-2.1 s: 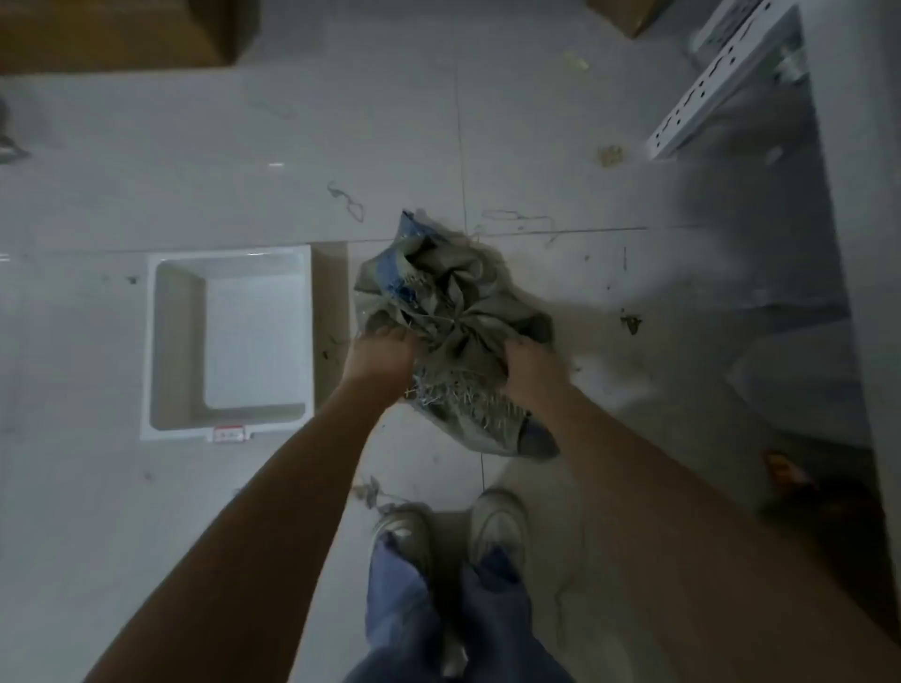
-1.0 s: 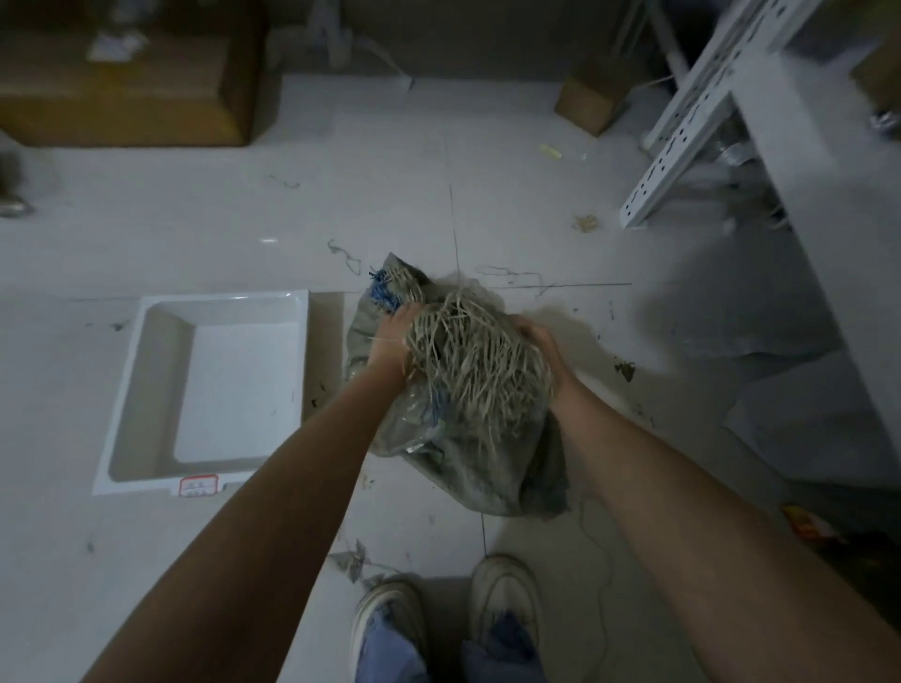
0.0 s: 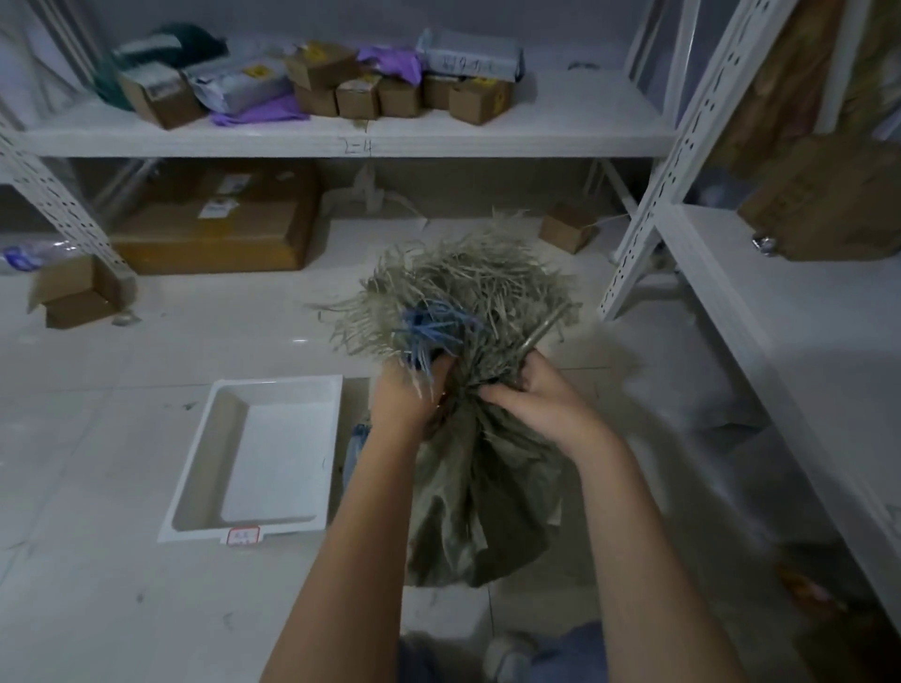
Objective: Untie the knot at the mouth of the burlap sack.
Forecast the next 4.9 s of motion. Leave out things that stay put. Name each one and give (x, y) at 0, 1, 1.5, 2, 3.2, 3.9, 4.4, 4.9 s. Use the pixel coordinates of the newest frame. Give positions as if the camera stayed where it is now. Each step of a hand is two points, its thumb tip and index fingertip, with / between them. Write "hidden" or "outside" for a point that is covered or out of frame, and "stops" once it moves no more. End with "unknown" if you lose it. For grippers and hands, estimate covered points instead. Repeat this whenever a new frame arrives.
gray-green woven sack with blue stripe: (476, 423) (447, 412) (443, 411) (472, 379) (507, 390) (493, 392) (490, 390) (496, 384)
short thin white rope: hidden (453, 380) (460, 325) (502, 306) (508, 317) (491, 313) stops
left hand: (448, 347)/(420, 356) (461, 338)/(455, 344) (458, 283)/(424, 295) (481, 296)/(430, 299) (501, 323)/(503, 302) (485, 314)/(500, 295) (476, 307)/(489, 293) (487, 308)/(494, 304)
right hand: (467, 388)/(484, 355) (455, 359)/(482, 305) (436, 361)/(439, 323) (483, 321)/(484, 305) (517, 319)/(516, 298) (495, 312)/(491, 310) stops

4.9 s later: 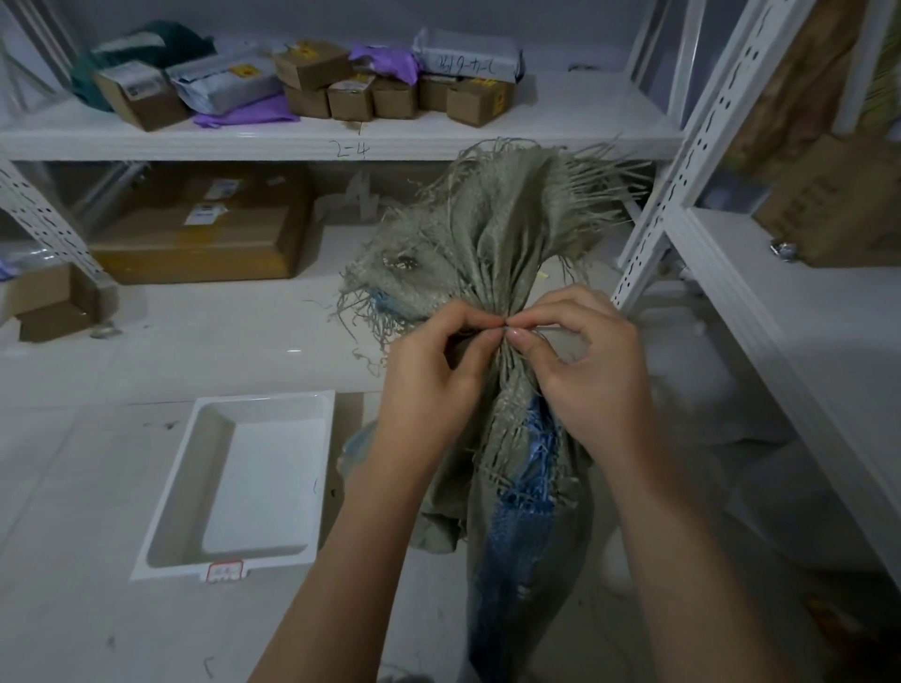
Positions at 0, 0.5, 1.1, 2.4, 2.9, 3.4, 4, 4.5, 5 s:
gray-green woven sack with blue stripe: (510, 415) (508, 422) (515, 418) (491, 417) (508, 420) (500, 421) (475, 471) (463, 491) (465, 489)
short thin white rope: (504, 328) (507, 329) (504, 334) (495, 342) (499, 326) (511, 332) (483, 435) (472, 491) (418, 446)
left hand: (498, 327)/(506, 323) (496, 326)/(502, 325) (491, 328)/(494, 331) (494, 328)/(494, 336) (475, 317)/(477, 328) (494, 325)/(494, 331) (474, 431)/(473, 438) (466, 488)/(466, 490) (414, 441)/(418, 451)
right hand: (508, 326)/(504, 321) (507, 330)/(502, 320) (511, 334)/(510, 328) (493, 344)/(495, 337) (511, 330)/(507, 325) (485, 359)/(507, 334) (467, 445)/(485, 429) (461, 498)/(476, 481) (466, 477)/(488, 463)

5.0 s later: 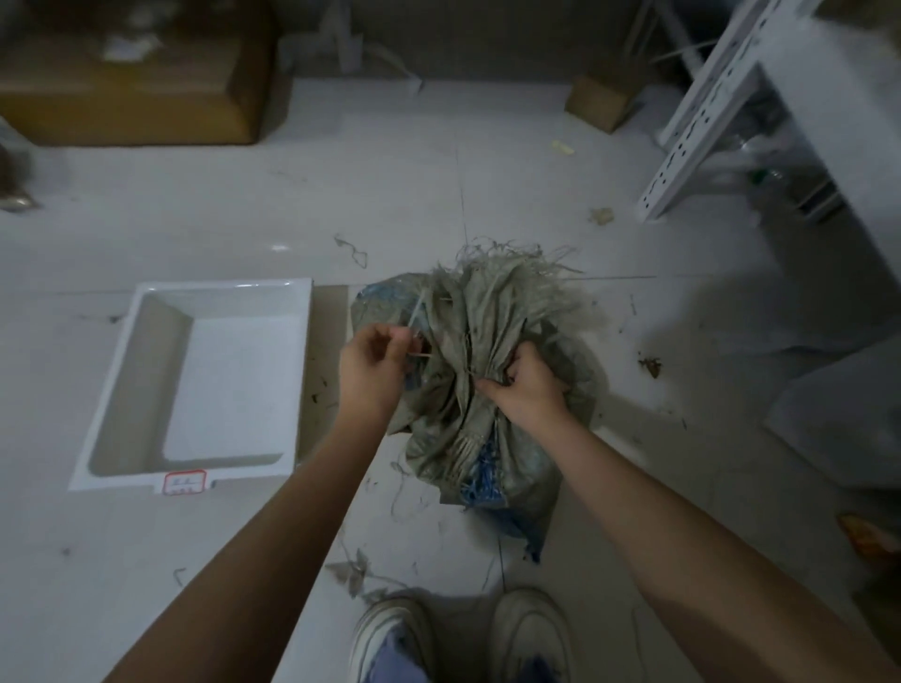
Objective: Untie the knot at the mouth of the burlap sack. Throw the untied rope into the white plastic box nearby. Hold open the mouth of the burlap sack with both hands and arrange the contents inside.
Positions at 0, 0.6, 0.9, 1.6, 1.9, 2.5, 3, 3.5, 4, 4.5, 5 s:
gray-green woven sack with blue stripe: (472, 394) (463, 402) (463, 402) (463, 402) (463, 402) (463, 402) (463, 402) (478, 400) (528, 359) (616, 439) (609, 412)
short thin white rope: (414, 335) (420, 338) (382, 344) (230, 398) (284, 380) (243, 443) (243, 443) (243, 443) hidden hidden hidden
left hand: (409, 331)/(414, 343) (404, 328)/(414, 325) (375, 342)/(377, 332) (223, 410)/(235, 397) (231, 438)/(237, 439) (202, 437)/(205, 441) (386, 327)/(383, 337) (479, 360)/(460, 354) (491, 272)/(478, 265) (579, 291)/(558, 304) (615, 342)/(586, 303)
right hand: (474, 379)/(501, 364) (458, 323)/(449, 316) (438, 331)/(425, 331) (241, 390)/(241, 384) (262, 412)/(260, 409) (266, 366)/(255, 377) (492, 266)/(492, 270) (510, 350)/(518, 370) (542, 208)/(515, 237) (616, 226)/(551, 290) (561, 231)/(553, 282)

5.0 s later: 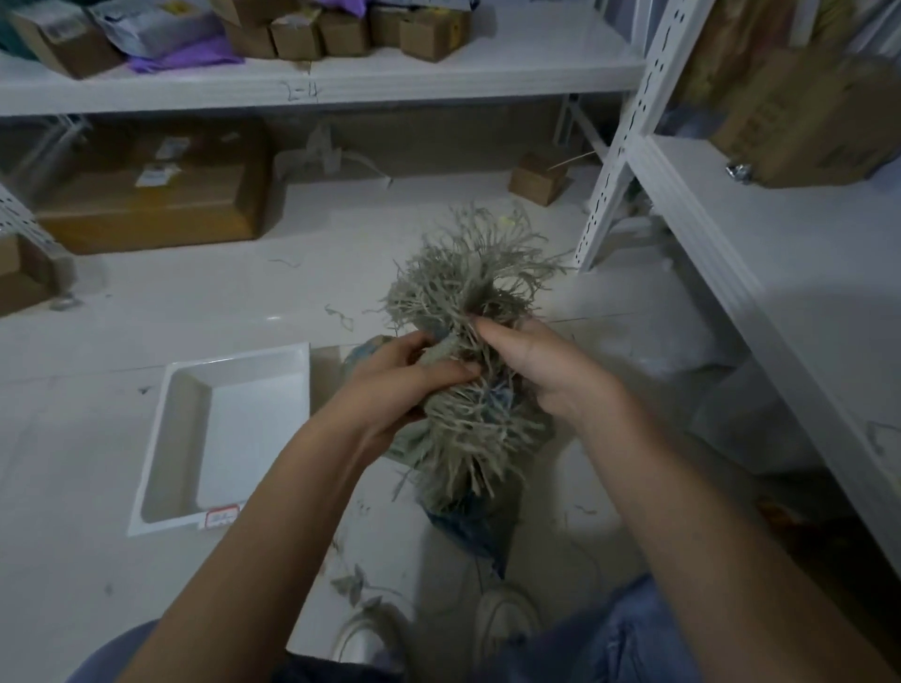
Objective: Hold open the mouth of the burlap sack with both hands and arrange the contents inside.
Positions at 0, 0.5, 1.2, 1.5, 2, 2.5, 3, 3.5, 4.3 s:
gray-green woven sack with blue stripe: (467, 401) (449, 401) (444, 398) (431, 401) (419, 420) (414, 420) (407, 413) (457, 477) (413, 413)
left hand: (480, 367)/(472, 346) (428, 363)/(434, 363) (390, 291)/(357, 244) (386, 384)/(302, 340) (389, 376)/(419, 328) (353, 354)/(402, 287) (271, 423)/(234, 454) (424, 450)/(437, 365) (368, 258)/(364, 282)
right hand: (451, 308)/(465, 334) (463, 362)/(448, 363) (522, 309)/(514, 315) (524, 318)/(505, 321) (463, 301)/(472, 318) (426, 433)/(433, 392) (554, 367)/(549, 360) (564, 381)/(545, 370) (510, 325)/(528, 339)

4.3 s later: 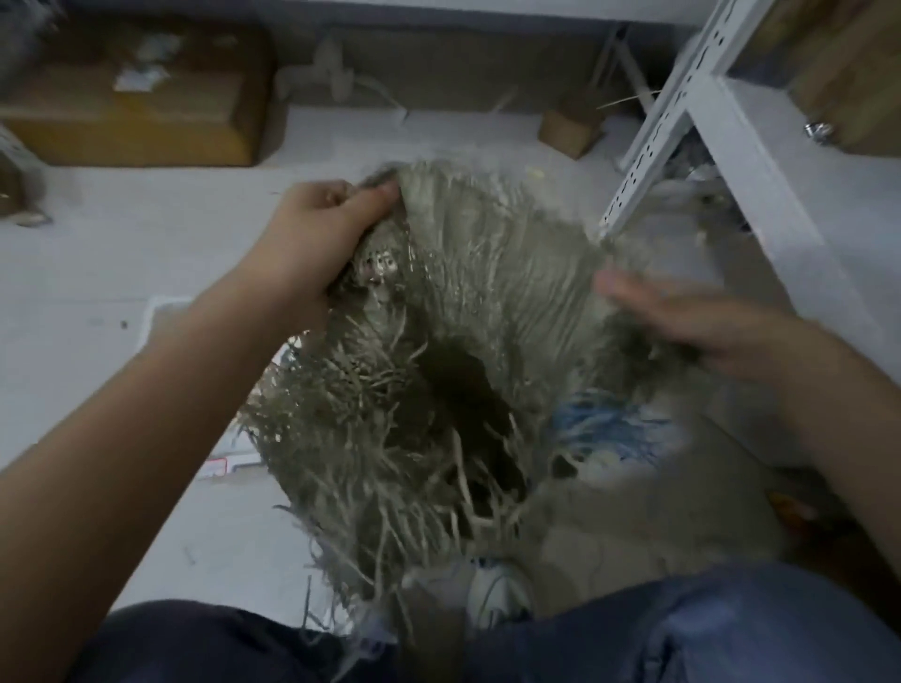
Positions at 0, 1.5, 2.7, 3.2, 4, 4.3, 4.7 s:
gray-green woven sack with blue stripe: (443, 380) (448, 438) (468, 439) (472, 412) (485, 412) (458, 411) (462, 422)
left hand: (400, 181)/(394, 212) (443, 292)/(448, 266) (432, 326)/(395, 298) (322, 263)/(326, 267) (512, 504)/(488, 415) (527, 456)/(526, 456) (391, 638)/(403, 614)
right hand: (570, 283)/(572, 304) (482, 465)/(492, 451) (549, 360)/(551, 352) (613, 313)/(601, 322) (592, 353)/(571, 357) (574, 333)/(559, 339) (577, 328)/(577, 329)

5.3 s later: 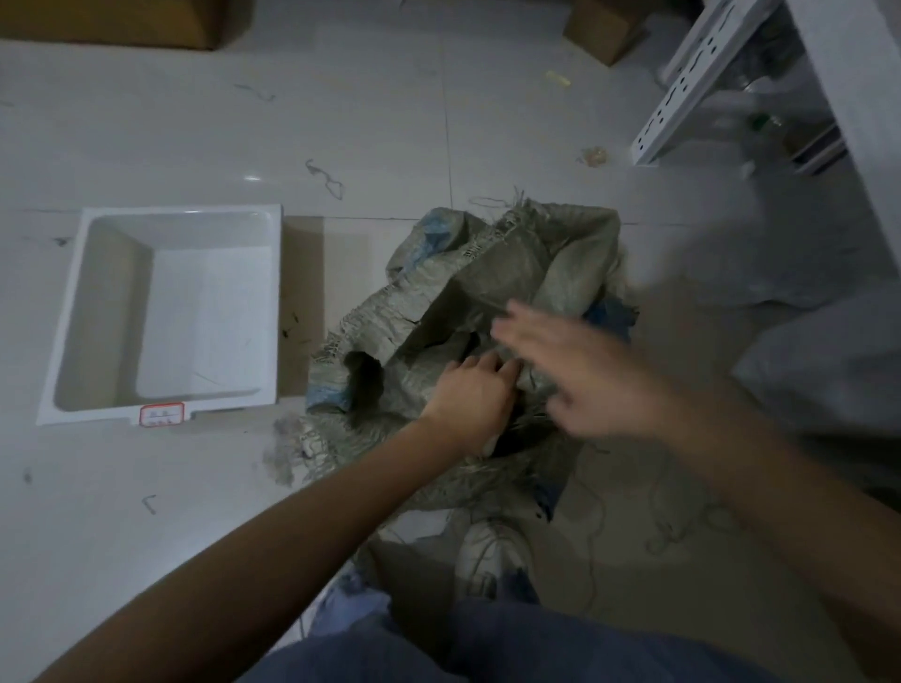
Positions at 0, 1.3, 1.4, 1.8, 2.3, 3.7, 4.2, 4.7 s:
gray-green woven sack with blue stripe: (458, 352) (463, 373) (464, 359) (459, 363) (464, 351) (460, 386) (476, 329) (449, 365)
left hand: (511, 385)/(510, 350) (260, 416)/(327, 328) (259, 393)/(340, 306) (325, 398)/(348, 344) (307, 275)/(293, 280) (433, 287)/(412, 277) (312, 275)/(319, 283) (303, 306)/(313, 316)
right hand: (555, 380)/(501, 314) (688, 405)/(710, 391) (670, 362)/(696, 349) (626, 364)/(661, 350) (623, 271)/(618, 284) (537, 328)/(588, 370) (617, 348)/(612, 341) (606, 328)/(598, 352)

